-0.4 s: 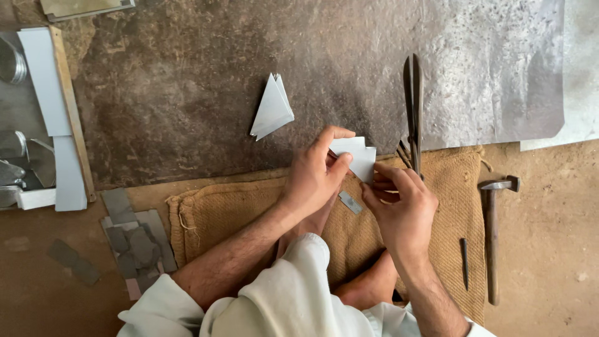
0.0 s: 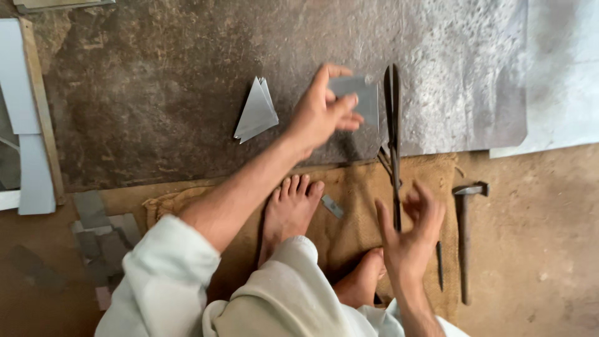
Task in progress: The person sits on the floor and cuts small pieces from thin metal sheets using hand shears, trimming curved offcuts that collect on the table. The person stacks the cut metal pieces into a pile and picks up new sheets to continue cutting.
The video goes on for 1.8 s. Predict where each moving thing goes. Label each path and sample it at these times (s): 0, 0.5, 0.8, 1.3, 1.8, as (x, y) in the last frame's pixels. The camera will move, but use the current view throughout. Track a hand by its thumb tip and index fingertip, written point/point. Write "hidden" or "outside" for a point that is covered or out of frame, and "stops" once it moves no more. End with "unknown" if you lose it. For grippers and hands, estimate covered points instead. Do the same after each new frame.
small notched grey metal sheet: (358, 97) (379, 97) stops
left hand: (351, 97)/(349, 74) (378, 99)/(376, 83) (378, 99)/(377, 83) (379, 101)/(376, 86) (379, 99)/(369, 85)
right hand: (380, 207)/(413, 188) (395, 235)/(395, 222) (388, 230)/(387, 221) (389, 226)/(389, 227) (396, 231)/(388, 227)

